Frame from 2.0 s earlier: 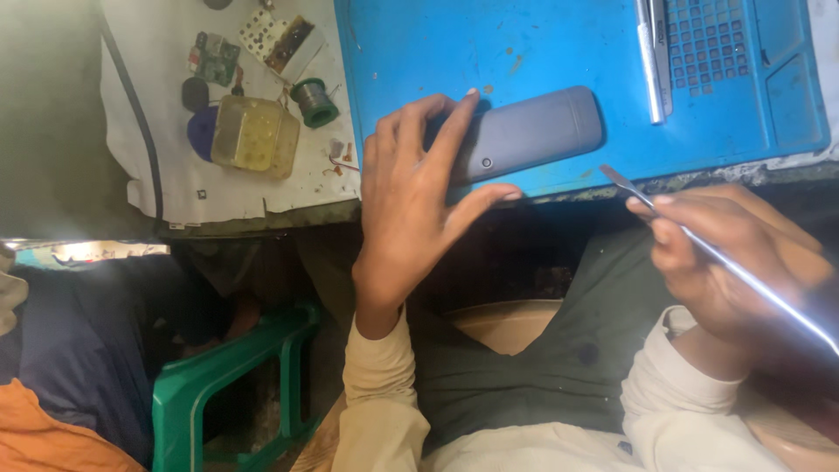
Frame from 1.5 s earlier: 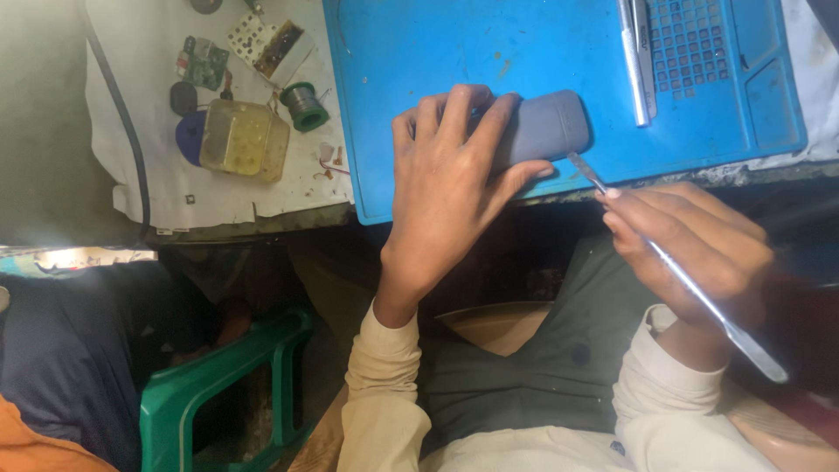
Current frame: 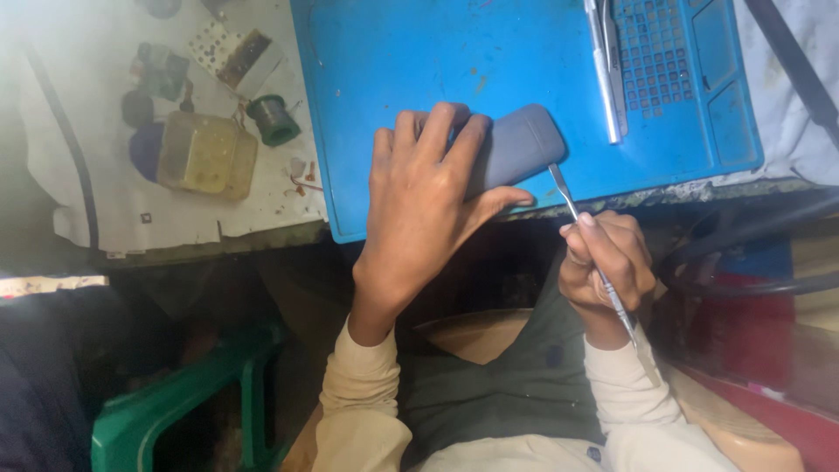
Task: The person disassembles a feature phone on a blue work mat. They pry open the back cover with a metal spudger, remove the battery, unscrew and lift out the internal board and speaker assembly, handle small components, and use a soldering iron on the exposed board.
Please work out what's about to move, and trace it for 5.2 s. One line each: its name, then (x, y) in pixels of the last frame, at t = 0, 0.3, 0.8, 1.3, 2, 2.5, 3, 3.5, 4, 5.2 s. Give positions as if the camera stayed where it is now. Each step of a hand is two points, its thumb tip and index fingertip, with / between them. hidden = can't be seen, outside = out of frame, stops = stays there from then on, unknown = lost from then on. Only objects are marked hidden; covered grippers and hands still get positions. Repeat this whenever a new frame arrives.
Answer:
gray phone back cover: (501, 152) (502, 151) (500, 167) (377, 87) (365, 116) stops
feature phone body with circuit board: (501, 156) (502, 155) (503, 185) (487, 178) (498, 175) (513, 155) (517, 160) (522, 159) (507, 152) (510, 159)
double-ended metal spudger: (596, 262) (595, 269) (633, 271) (620, 250) (613, 260) (590, 345) (683, 421) (645, 398) (675, 267) (676, 263)
left hand: (527, 199)/(483, 123) (524, 184)/(482, 121) (525, 200)/(485, 133) (414, 122)/(365, 69) (476, 220)/(450, 149) (489, 200)/(467, 124) (490, 200)/(475, 124) (490, 202)/(482, 123) (478, 195)/(477, 125) (497, 204)/(474, 128)
right hand: (572, 229)/(584, 218) (569, 226)/(578, 217) (589, 215)/(599, 199) (600, 220)/(610, 196) (596, 242)/(600, 204) (689, 453)/(662, 433) (682, 452)/(664, 439) (683, 379)/(698, 389) (664, 239)/(678, 205) (644, 262)/(644, 229)

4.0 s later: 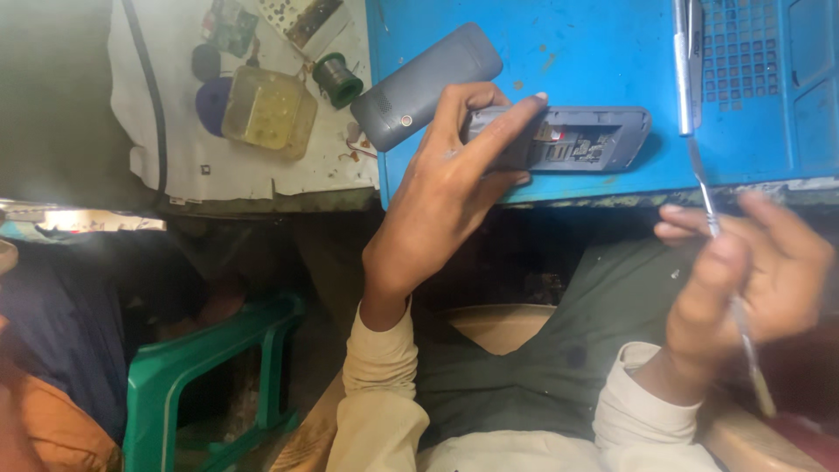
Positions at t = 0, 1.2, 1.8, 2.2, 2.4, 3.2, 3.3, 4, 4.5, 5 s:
feature phone body with circuit board: (561, 139) (562, 147) (572, 157) (571, 154) (572, 150) (548, 128) (553, 130) (548, 146) (556, 139) (509, 121)
double-ended metal spudger: (728, 275) (728, 271) (716, 278) (776, 215) (769, 187) (735, 46) stops
silver-handled craft knife: (682, 59) (682, 59) (682, 59) (682, 59) (682, 59) (682, 59) (682, 59) (682, 59) (682, 59) (680, 19)
left hand: (522, 182)/(533, 108) (540, 193)/(527, 112) (526, 191)/(545, 113) (510, 182)/(538, 112) (518, 182)/(540, 108) (539, 171)/(483, 60) (536, 152)/(448, 35) (472, 96)/(577, 75) (503, 115)/(577, 80) (439, 79)/(497, 18)
right hand: (718, 245)/(736, 212) (692, 267)/(693, 235) (671, 237)/(685, 219) (721, 207)/(741, 193) (784, 144)/(809, 133) (595, 172)/(614, 169) (580, 180)/(600, 187) (530, 204)/(570, 181) (546, 183)/(552, 163) (696, 81)/(705, 66)

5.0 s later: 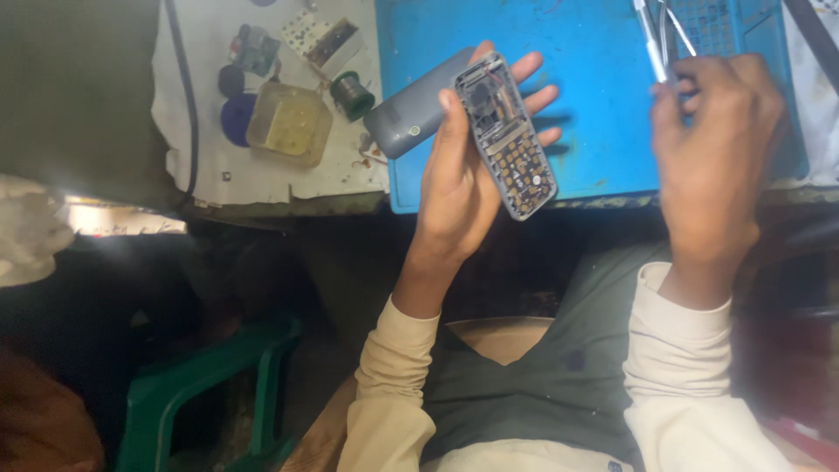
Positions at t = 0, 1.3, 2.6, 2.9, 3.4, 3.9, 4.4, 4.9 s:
feature phone body with circuit board: (505, 136) (518, 148) (503, 146) (505, 143) (513, 139) (526, 141) (519, 141) (534, 135)
silver-handled craft knife: (653, 47) (554, 240) (531, 245) (540, 233) (574, 130) (577, 112) (576, 127) (582, 110)
left hand: (440, 98)/(490, 47) (482, 98)/(517, 60) (452, 117)/(483, 70) (455, 118)/(480, 72) (487, 136)/(495, 83) (550, 161)/(531, 109) (536, 155)/(520, 99) (526, 147)/(525, 85)
right hand: (671, 102)/(678, 88) (585, 289)/(576, 256) (556, 291)/(547, 255) (564, 283)/(561, 248) (530, 188)/(533, 177) (536, 176)/(561, 167) (535, 178)/(548, 165) (537, 166)/(560, 166)

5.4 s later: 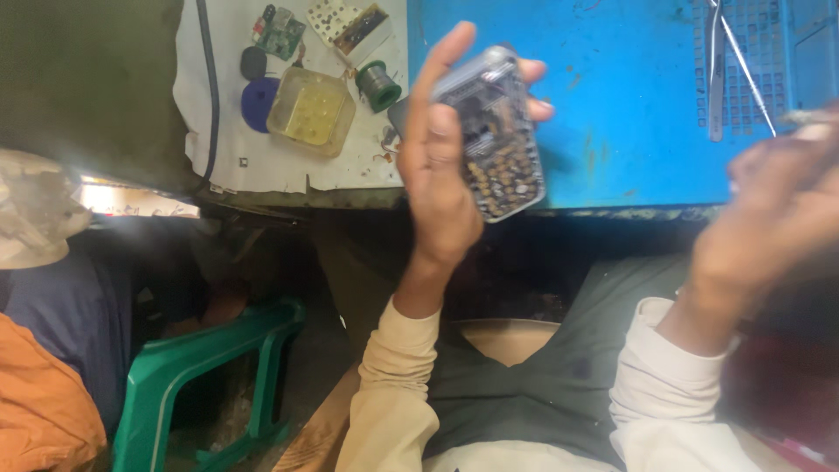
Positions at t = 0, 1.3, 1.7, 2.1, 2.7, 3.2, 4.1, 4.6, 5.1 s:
feature phone body with circuit board: (493, 136) (525, 146) (521, 144) (522, 148) (525, 154) (532, 150) (533, 155) (533, 166) (526, 176)
silver-handled craft knife: (810, 118) (625, 182) (612, 197) (615, 203) (615, 207) (628, 200) (632, 208) (626, 208) (618, 209)
left hand: (444, 116)/(474, 52) (482, 105)/(526, 55) (479, 99)/(522, 54) (477, 97)/(529, 54) (469, 91)/(534, 70) (491, 97)/(544, 67) (498, 102)/(550, 72) (491, 97)/(558, 77) (486, 89)/(565, 81)
right hand: (795, 145)/(778, 146) (621, 200)/(634, 163) (620, 224)/(621, 184) (628, 240)/(621, 200) (631, 232)/(624, 196) (644, 236)/(635, 194) (654, 241)/(639, 196) (644, 235)/(634, 197) (640, 236)/(628, 201)

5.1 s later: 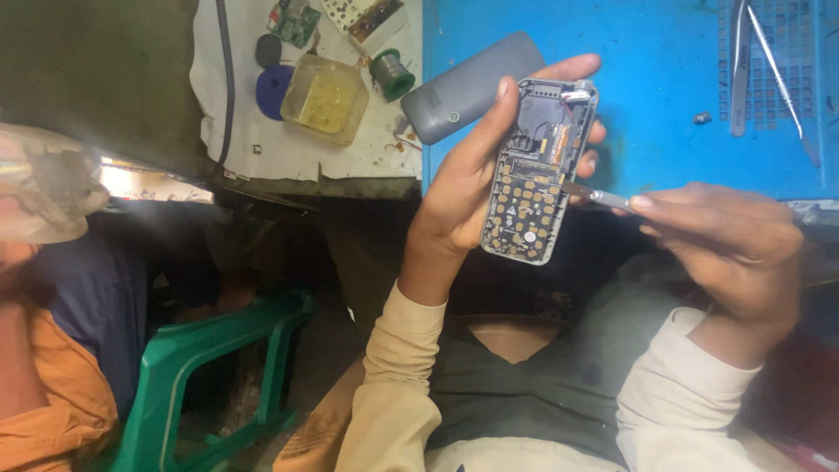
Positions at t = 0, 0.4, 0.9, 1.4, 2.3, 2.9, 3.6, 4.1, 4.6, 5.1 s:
feature phone body with circuit board: (539, 170) (551, 174) (553, 172) (566, 175) (595, 196) (569, 254) (570, 258) (587, 255) (601, 249) (606, 241)
silver-handled craft knife: (632, 206) (627, 206) (629, 201) (719, 218) (702, 238) (716, 193) (697, 181) (704, 175) (686, 253) (732, 277)
left hand: (500, 80)/(581, 73) (514, 96)/(580, 100) (511, 90)/(563, 104) (526, 107)/(606, 91) (605, 219)/(641, 162) (599, 179)/(655, 203) (605, 183)/(661, 209) (615, 155)/(688, 221) (634, 180)/(678, 185) (651, 197)/(670, 186)
right hand: (654, 234)/(642, 198) (643, 229)/(635, 195) (642, 225)/(638, 193) (722, 244)/(744, 218) (726, 279)/(726, 250) (741, 206)/(741, 191) (711, 174)/(710, 176) (725, 164)/(726, 163) (655, 236)/(687, 198) (643, 214)/(675, 197)

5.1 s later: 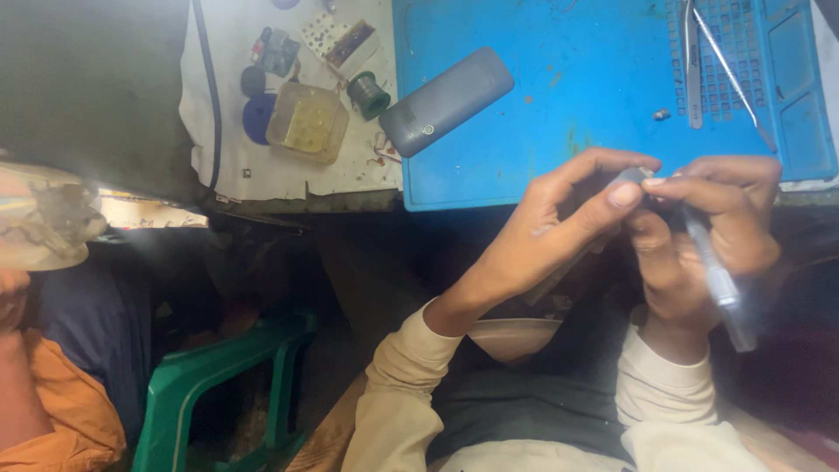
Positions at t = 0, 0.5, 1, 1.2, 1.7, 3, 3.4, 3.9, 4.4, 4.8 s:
feature phone body with circuit board: (590, 237) (589, 221) (537, 170) (531, 166) (538, 182) (531, 165) (504, 140) (500, 137) (496, 139) (529, 164)
silver-handled craft knife: (711, 262) (724, 186) (682, 92) (727, 113) (723, 201) (725, 189) (561, 207) (528, 185) (556, 194) (645, 136)
left hand: (627, 192)/(646, 180) (612, 175)/(634, 168) (513, 89)/(585, 102) (495, 88)/(577, 89) (505, 104)/(586, 112) (504, 105)/(559, 84) (461, 114)/(496, 67) (441, 149)/(482, 73) (434, 148)/(476, 74) (505, 162)/(528, 95)
right hand: (621, 209)/(650, 190) (621, 191)/(639, 173) (603, 99)/(600, 88) (658, 122)/(657, 86) (614, 174)/(627, 147) (657, 200)/(655, 158) (562, 225)/(557, 184) (548, 223)/(537, 173) (562, 219)/(568, 167) (575, 164)/(647, 142)

